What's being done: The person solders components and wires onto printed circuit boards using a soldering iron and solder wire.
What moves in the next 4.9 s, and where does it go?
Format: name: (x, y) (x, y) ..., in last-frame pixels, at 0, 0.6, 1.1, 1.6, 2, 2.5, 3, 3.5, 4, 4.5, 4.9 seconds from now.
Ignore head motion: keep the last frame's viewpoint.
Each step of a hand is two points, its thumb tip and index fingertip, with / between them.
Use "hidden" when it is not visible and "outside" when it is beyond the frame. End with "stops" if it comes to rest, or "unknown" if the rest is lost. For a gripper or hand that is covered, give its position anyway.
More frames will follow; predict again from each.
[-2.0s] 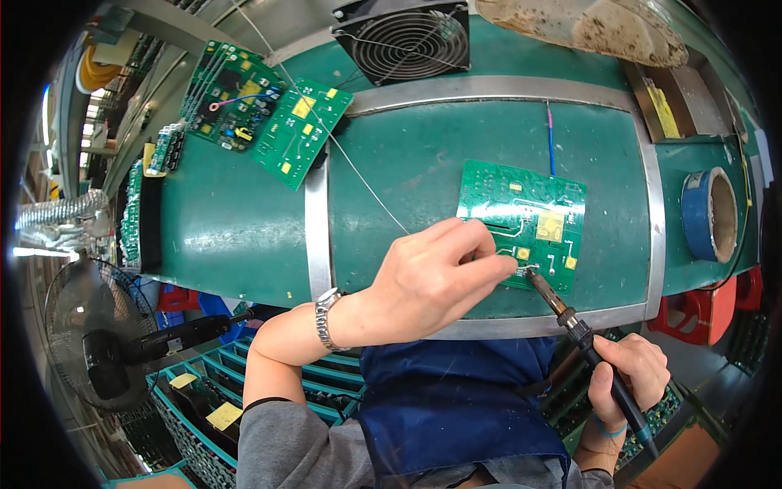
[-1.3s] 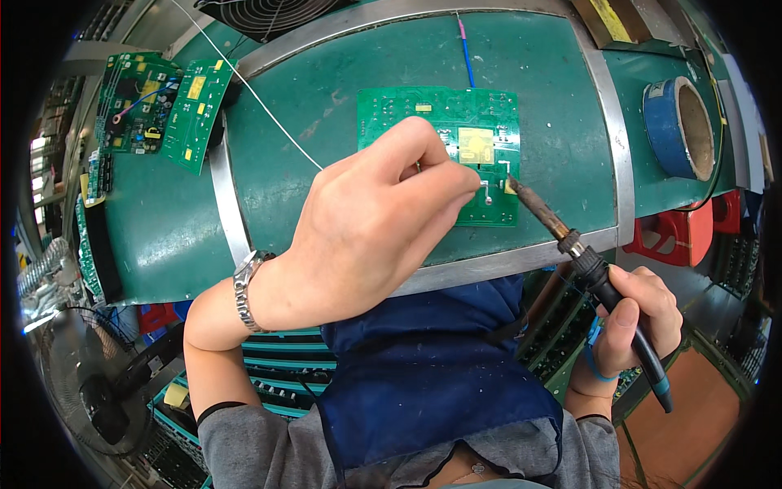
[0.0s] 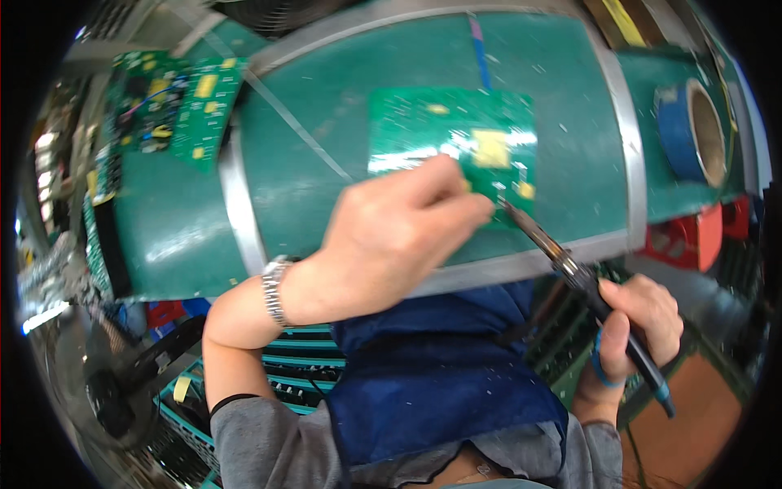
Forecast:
black soldering iron: (584, 285) (568, 300) (621, 284) (630, 259) (626, 261) (618, 264) (597, 262) (624, 286) (721, 253) (583, 325) (561, 325)
silver solder wire: (283, 112) (307, 110) (300, 100) (288, 82) (300, 98) (285, 91) (298, 99) (299, 100) (311, 117) (312, 119) (314, 123)
left hand: (462, 219)/(479, 206) (479, 222)/(484, 211) (480, 213)/(492, 190) (501, 197)/(508, 178) (495, 202)/(501, 184) (475, 187)/(489, 174) (474, 195)/(493, 181) (471, 192)/(492, 180) (473, 239)/(496, 230) (468, 235)/(490, 226) (469, 233)/(491, 224)
right hand: (606, 306)/(606, 281) (600, 324)/(597, 302) (647, 316)/(640, 282) (653, 286)/(654, 260) (651, 289)/(650, 266) (637, 292)/(641, 268) (612, 290)/(621, 266) (651, 318)/(651, 291) (730, 272)/(732, 263) (579, 369)/(600, 343) (565, 357)/(563, 345)

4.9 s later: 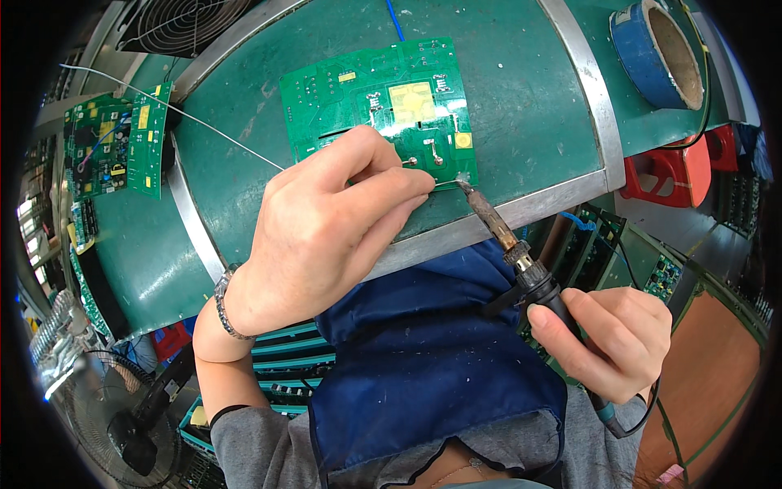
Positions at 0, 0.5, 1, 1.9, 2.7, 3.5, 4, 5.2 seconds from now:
black soldering iron: (539, 287) (585, 286) (611, 169) (595, 130) (709, 152) (695, 162) (600, 118) (599, 133)
silver solder wire: (214, 127) (217, 122) (215, 132) (224, 133) (128, 175) (208, 242) stops
green circuit board with blue lead: (380, 116) (380, 116) (380, 116) (380, 116) (380, 116) (387, 113) (93, 262) hidden
left hand: (404, 200)/(424, 183) (404, 195)/(425, 178) (402, 196)/(424, 179) (409, 199)/(433, 179) (263, 178)/(265, 160) (304, 64)/(317, 58) (41, 238)/(57, 205) unknown
right hand: (553, 324)/(544, 313) (586, 335)/(602, 310) (655, 195)/(640, 152) (633, 129)/(615, 103) (718, 153)/(715, 135) (712, 182)/(707, 155) (639, 140)/(619, 116) (633, 156)/(613, 133)

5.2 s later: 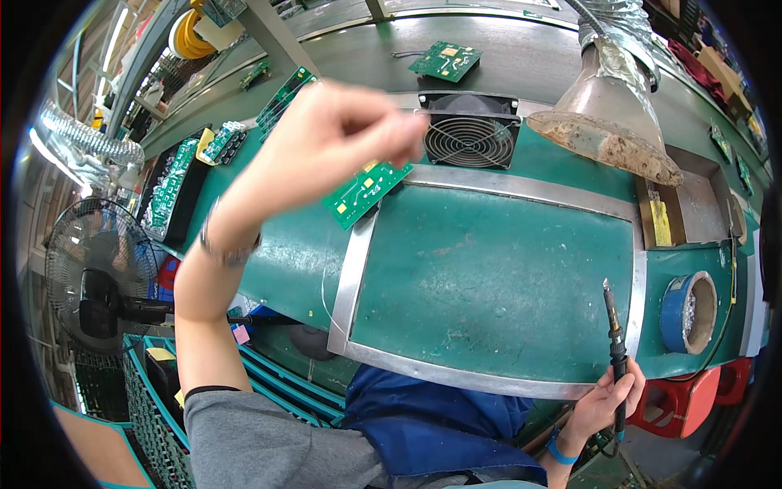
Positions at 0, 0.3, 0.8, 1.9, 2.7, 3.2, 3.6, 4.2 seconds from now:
black soldering iron: (618, 356) (620, 349) (619, 346) (625, 350) (687, 381) (637, 387) (591, 375) (582, 365)
silver solder wire: (324, 279) (324, 279) (324, 279) (324, 279) (353, 189) (384, 238) (378, 220) (384, 214)
green circuit board with blue lead: (367, 189) (367, 174) (325, 155) (510, 316) stops
left hand: (419, 120)/(409, 139) (378, 210)/(371, 165) (303, 157)/(306, 146) (346, 302)/(366, 275) (442, 325)/(446, 324) (475, 396)/(488, 389) (499, 321)/(514, 312) (499, 321)/(513, 311)
right hand: (632, 374)/(627, 358) (633, 368)/(631, 351) (633, 367)/(631, 350) (639, 375)/(635, 355) (687, 394)/(694, 383) (644, 412)/(653, 388) (600, 390)/(607, 376) (591, 377)/(599, 364)

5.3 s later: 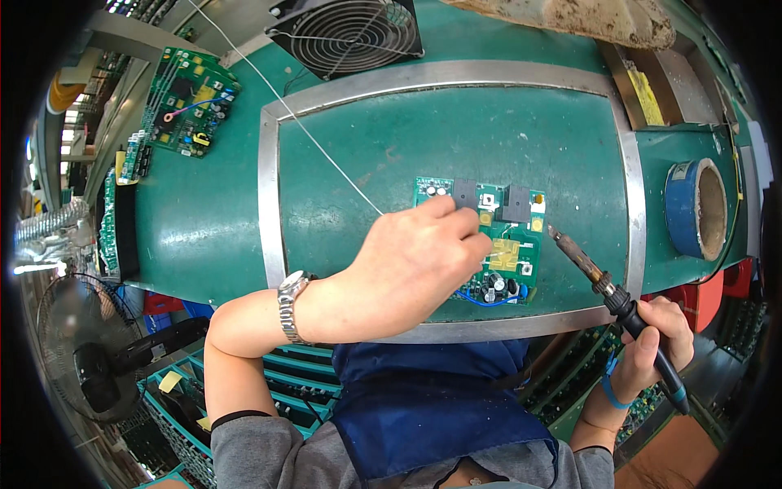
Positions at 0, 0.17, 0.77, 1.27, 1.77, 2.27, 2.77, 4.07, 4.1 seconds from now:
black soldering iron: (624, 309) (633, 315) (613, 314) (572, 290) (561, 281) (560, 283) (566, 285) (593, 257) (593, 257)
silver solder wire: (305, 132) (338, 113) (283, 187) (267, 192) (279, 192) (286, 191) (290, 190) (332, 181) (333, 182)
green circuit board with blue lead: (481, 241) (478, 233) (466, 223) stops
left hand: (465, 267)/(471, 252) (449, 262)/(464, 251) (435, 324)/(447, 315) (421, 271)/(430, 259) (428, 276)/(436, 261) (431, 276)/(441, 258) (430, 274)/(440, 259) (440, 281)/(470, 264) (442, 282)/(473, 265)
right hand: (647, 333)/(645, 307) (657, 343)/(653, 314) (631, 342)/(638, 307) (584, 313)/(594, 282) (570, 317)/(575, 284) (570, 330)/(573, 294) (578, 325)/(579, 295) (620, 274)/(607, 243) (620, 274)/(607, 243)

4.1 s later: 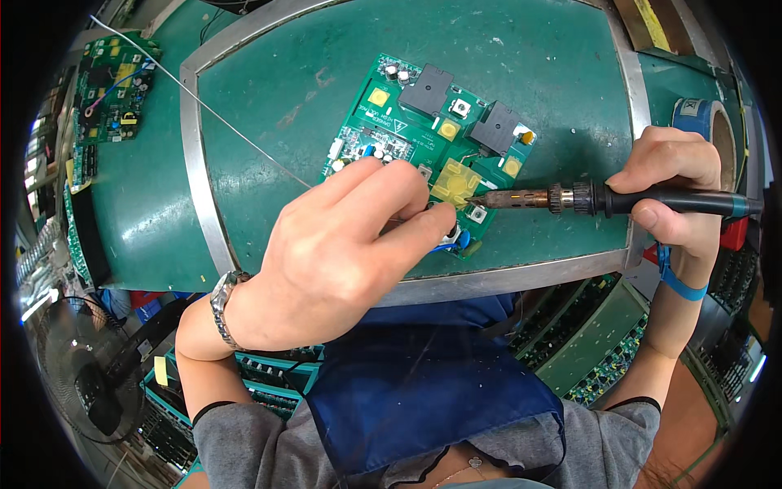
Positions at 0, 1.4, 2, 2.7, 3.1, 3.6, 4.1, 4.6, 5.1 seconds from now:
black soldering iron: (599, 199) (597, 252) (628, 287) (654, 308) (647, 263) (661, 184) (657, 141) (654, 140) (675, 162)
silver solder wire: (230, 127) (249, 104) (214, 106) (193, 55) (193, 49) outside (271, 2) stops
green circuit board with blue lead: (430, 155) (430, 155) (434, 157) (449, 153) (468, 157) (451, 151) stops
left hand: (405, 232)/(442, 209) (429, 209)/(461, 186) (368, 226)/(401, 195) (449, 76)/(429, 50) (428, 98)/(448, 86) (476, 73)/(466, 68) (461, 80)/(463, 73) (467, 79)/(465, 72) (478, 65)/(472, 60)
right hand: (634, 224)/(617, 182) (608, 287)/(620, 251) (647, 327)/(651, 284) (668, 359)/(671, 312) (657, 305)/(670, 264) (671, 227)/(691, 188) (690, 139)/(673, 131) (688, 144)/(675, 133) (711, 179)/(695, 160)

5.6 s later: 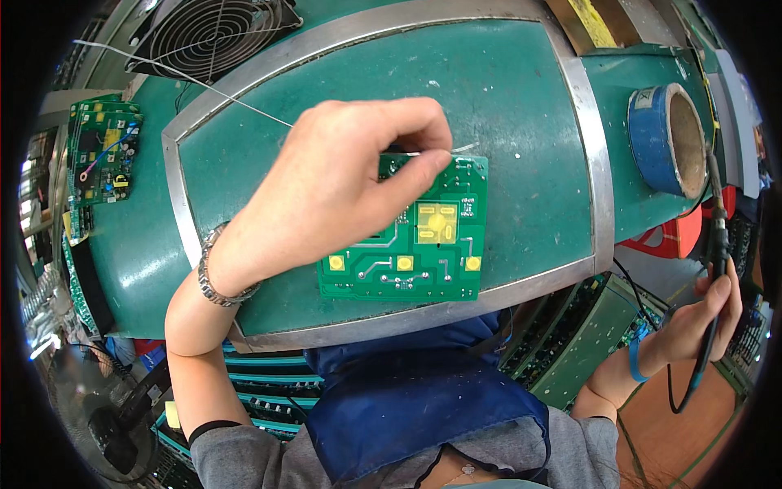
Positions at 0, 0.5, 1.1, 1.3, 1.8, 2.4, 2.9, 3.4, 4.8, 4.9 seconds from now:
black soldering iron: (718, 244) (705, 266) (588, 267) (575, 261) (561, 266) (708, 236) (701, 243) (681, 280) (509, 301) (506, 298)
silver solder wire: (238, 101) (313, 278) (244, 103) (244, 105) (250, 100) (242, 103) (149, 141) (151, 186) (183, 191) (185, 191)
left hand: (429, 159)/(430, 152) (460, 363)/(472, 351) (419, 166)/(412, 156) (418, 162)/(411, 152) (426, 166)/(419, 153) (432, 156)/(415, 145) (335, 136)/(329, 124) (294, 187)/(297, 174) (353, 227)/(356, 213) (353, 225)/(358, 210)
right hand: (725, 274)/(727, 255) (721, 303)/(727, 278) (585, 325)/(610, 289) (575, 310)/(586, 285) (569, 307)/(576, 294) (709, 266)/(723, 252) (713, 270)/(719, 255) (695, 349)/(692, 288) (524, 339)/(541, 298) (520, 336)/(537, 297)

